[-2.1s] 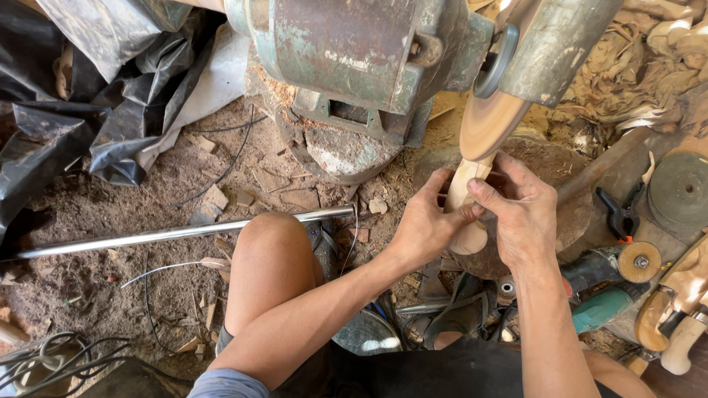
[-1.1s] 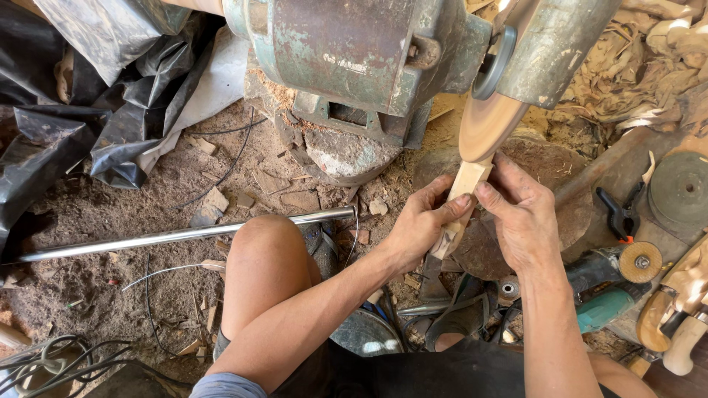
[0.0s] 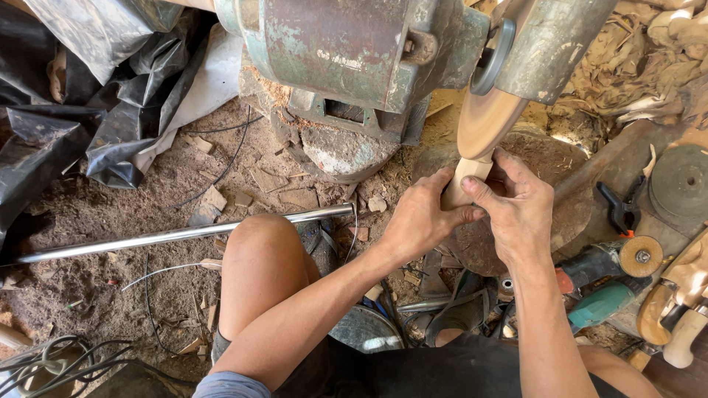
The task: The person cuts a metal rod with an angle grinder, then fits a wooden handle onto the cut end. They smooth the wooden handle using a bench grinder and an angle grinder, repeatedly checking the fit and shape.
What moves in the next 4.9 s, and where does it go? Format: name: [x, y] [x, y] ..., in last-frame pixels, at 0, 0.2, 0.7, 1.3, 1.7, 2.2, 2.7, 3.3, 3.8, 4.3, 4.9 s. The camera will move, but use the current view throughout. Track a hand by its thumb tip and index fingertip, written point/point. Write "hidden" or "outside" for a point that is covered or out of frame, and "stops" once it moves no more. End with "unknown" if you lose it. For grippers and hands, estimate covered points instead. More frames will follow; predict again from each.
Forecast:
pale curved wooden handle: [465, 187] [464, 187] [476, 180] [477, 184] [469, 181] [473, 194] [469, 203] [483, 216] [441, 196] [432, 206] [449, 226]
shiny metal ferrule ring: hidden hidden hidden hidden hidden hidden hidden hidden [475, 198] [477, 198] [507, 216]
left hand: [482, 213]/[458, 181] [478, 211]/[462, 176] [479, 213]/[467, 172] [486, 218]/[467, 175] [482, 206]/[464, 167] [480, 208]/[472, 179] [467, 196]/[473, 176] [472, 235]/[482, 196] [450, 209]/[434, 188] [445, 210]/[425, 190] [465, 237]/[453, 211]
right hand: [467, 183]/[484, 148] [477, 183]/[488, 147] [476, 198]/[502, 156] [490, 197]/[502, 158] [476, 188]/[491, 150] [480, 188]/[491, 155] [478, 184]/[489, 152] [482, 235]/[509, 200] [498, 200]/[510, 172] [478, 210]/[480, 188] [508, 230]/[504, 203]

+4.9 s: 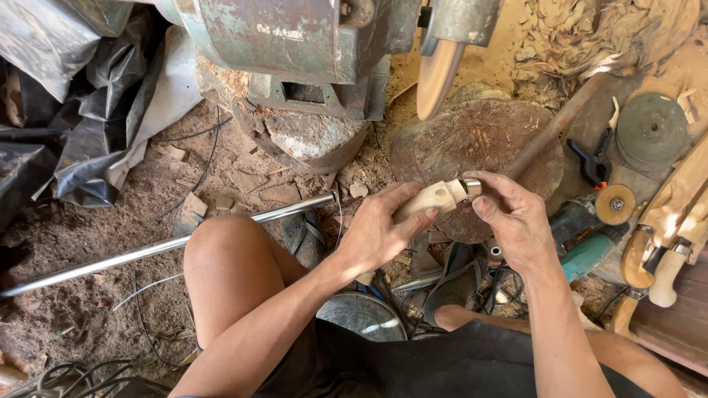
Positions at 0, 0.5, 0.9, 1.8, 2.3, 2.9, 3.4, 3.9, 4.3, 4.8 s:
pale curved wooden handle: [418, 206] [423, 208] [427, 212] [435, 214] [460, 225] [486, 199] [463, 175] [513, 165] [457, 212] [534, 217]
shiny metal ferrule ring: [472, 188] [478, 198] [509, 187] [487, 197] [460, 173] [448, 179] [434, 177] [463, 163] [449, 178] [501, 185]
left hand: [433, 214]/[422, 190] [436, 217]/[430, 199] [443, 219]/[432, 194] [451, 234]/[444, 198] [476, 224]/[465, 202] [416, 199]/[418, 205] [403, 194]/[403, 199] [403, 198]/[403, 204] [432, 206]/[434, 211] [470, 228]/[478, 229]
right hand: [476, 201]/[470, 176] [470, 220]/[474, 173] [523, 193]/[527, 168] [488, 207]/[478, 181] [434, 265]/[480, 206] [480, 207]/[490, 186] [455, 171]/[464, 165] [511, 160]/[512, 153] [448, 220]/[472, 198] [536, 231]/[549, 211]

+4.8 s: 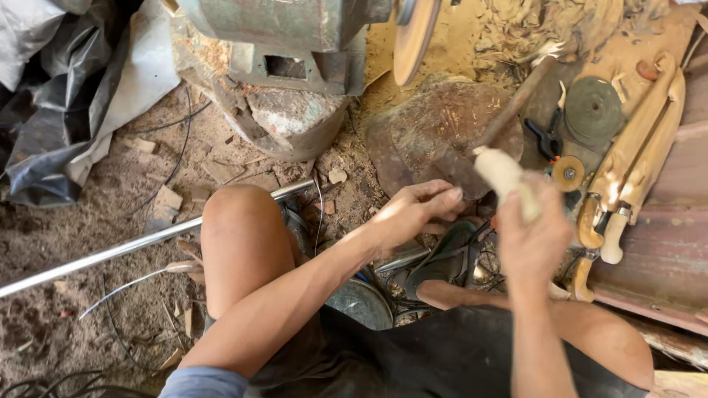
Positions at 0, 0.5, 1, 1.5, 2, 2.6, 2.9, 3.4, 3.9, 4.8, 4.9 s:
pale curved wooden handle: [510, 182] [552, 173] [557, 169] [526, 176] [526, 188] [536, 166] [505, 186] [495, 184] [459, 200] [635, 175] [554, 173]
shiny metal ferrule ring: [480, 153] [515, 156] [513, 154] [478, 160] [470, 169] [495, 158] [479, 176] [469, 177] [475, 149] [558, 155] hidden
left hand: [455, 195]/[461, 199] [427, 187]/[430, 189] [425, 181]/[428, 182] [418, 179]/[421, 180] [435, 187]/[430, 177] [428, 184]/[425, 182] [426, 178]/[425, 180] [426, 181]/[426, 180] [457, 201]/[461, 171] [437, 201]/[437, 202] [439, 199]/[439, 200]
right hand: [513, 195]/[523, 175] [563, 178]/[569, 168] [558, 168]/[560, 160] [556, 173]/[534, 170] [572, 187]/[539, 178] [546, 165]/[548, 165] [526, 170]/[530, 171] [502, 173]/[509, 169] [429, 242]/[477, 223] [619, 156]/[659, 154] [542, 157]/[573, 154]

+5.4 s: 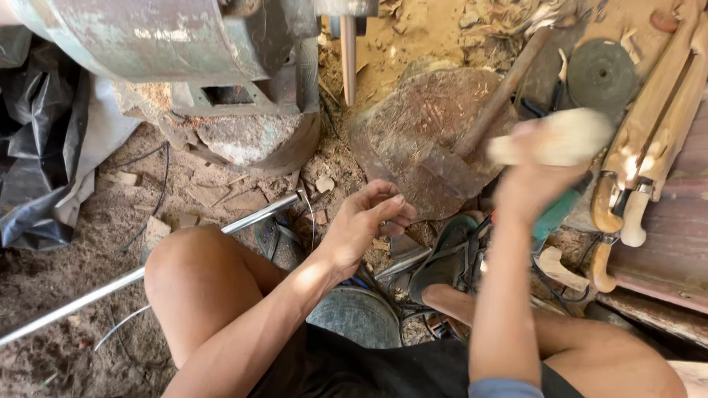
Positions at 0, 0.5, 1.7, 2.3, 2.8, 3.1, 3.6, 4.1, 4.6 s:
pale curved wooden handle: [551, 142] [501, 143] [413, 237] [415, 229] [410, 235] [416, 241] [415, 239] [448, 250] [642, 190]
shiny metal ferrule ring: hidden hidden [421, 172] [426, 161] [420, 166] [437, 182] [427, 176] [416, 186] [550, 154]
left hand: [398, 194]/[405, 195] [394, 192]/[400, 191] [406, 224]/[421, 186] [396, 214]/[421, 194] [388, 210]/[424, 193] [394, 206]/[428, 198] [410, 231]/[429, 199] [423, 223]/[441, 206] [420, 227]/[423, 227]
right hand: [535, 128]/[581, 130] [493, 134]/[508, 129] [399, 315]/[453, 223] [390, 288]/[437, 250] [386, 289]/[430, 256] [392, 279]/[435, 272] [396, 278]/[447, 269] [437, 284]/[498, 254] [636, 194]/outside

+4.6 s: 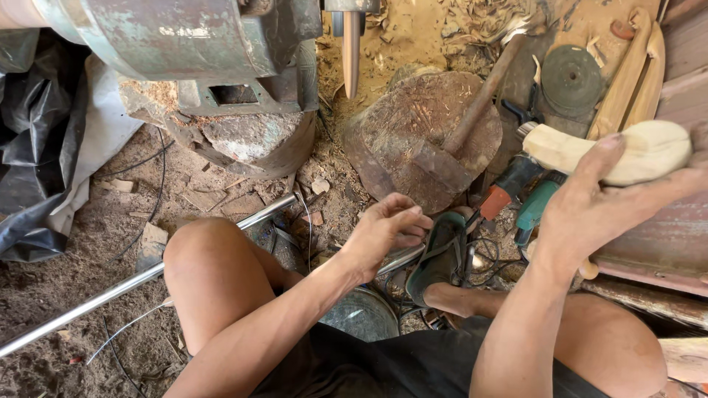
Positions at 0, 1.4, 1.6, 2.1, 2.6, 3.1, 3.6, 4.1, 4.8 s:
pale curved wooden handle: [606, 155] [419, 209] [417, 208] [424, 212] [466, 161] [458, 197] [432, 213] [427, 215] [609, 174]
shiny metal ferrule ring: [527, 132] [428, 154] [423, 150] [417, 151] [439, 142] [466, 132] [443, 154] [428, 155] [524, 169]
left hand: [416, 210]/[418, 211] [416, 201]/[425, 182] [409, 194]/[423, 181] [411, 196]/[422, 182] [408, 195]/[414, 197] [424, 200]/[434, 184] [419, 214]/[438, 190] [415, 210]/[428, 178] [423, 217]/[425, 218]
right hand: [602, 159]/[689, 160] [389, 254]/[420, 223] [390, 254]/[424, 222] [410, 241]/[449, 218] [473, 160]/[483, 159] [431, 232]/[480, 212] [399, 240]/[449, 226] [395, 253]/[468, 228] [594, 152]/[626, 150]

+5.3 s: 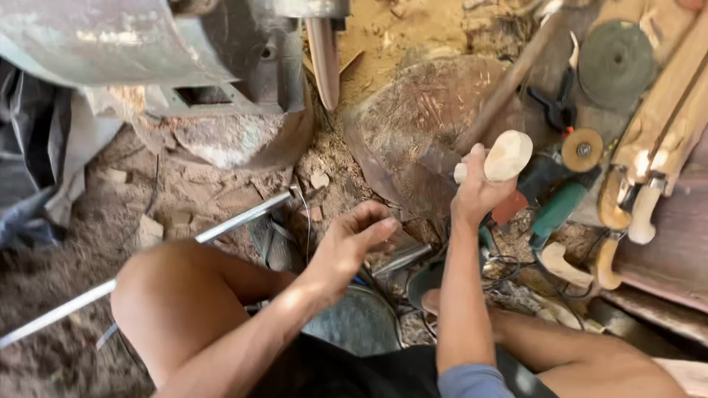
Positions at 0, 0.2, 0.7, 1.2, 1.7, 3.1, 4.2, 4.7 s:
pale curved wooden handle: [497, 161] [529, 167] [497, 159] [474, 239] [378, 288] [365, 237] [370, 251] [370, 235]
shiny metal ferrule ring: hidden hidden hidden [400, 217] [391, 223] [405, 211] [396, 196] [401, 208]
orange and black angle grinder: [540, 179] [540, 179] [540, 179] [540, 179] [540, 179] [540, 179] [515, 198] [524, 216]
left hand: [391, 241]/[392, 242] [389, 233]/[391, 238] [390, 232]/[393, 235] [410, 273]/[415, 225] [358, 271]/[381, 238] [374, 270]/[368, 218] [360, 230]/[379, 224] [381, 263]/[376, 217]
right hand: [478, 163]/[488, 158] [508, 152]/[530, 146] [479, 151]/[489, 150] [506, 264]/[476, 228] [384, 346]/[400, 286] [398, 313]/[422, 282] [498, 192]/[525, 202] [547, 205]/[517, 205]

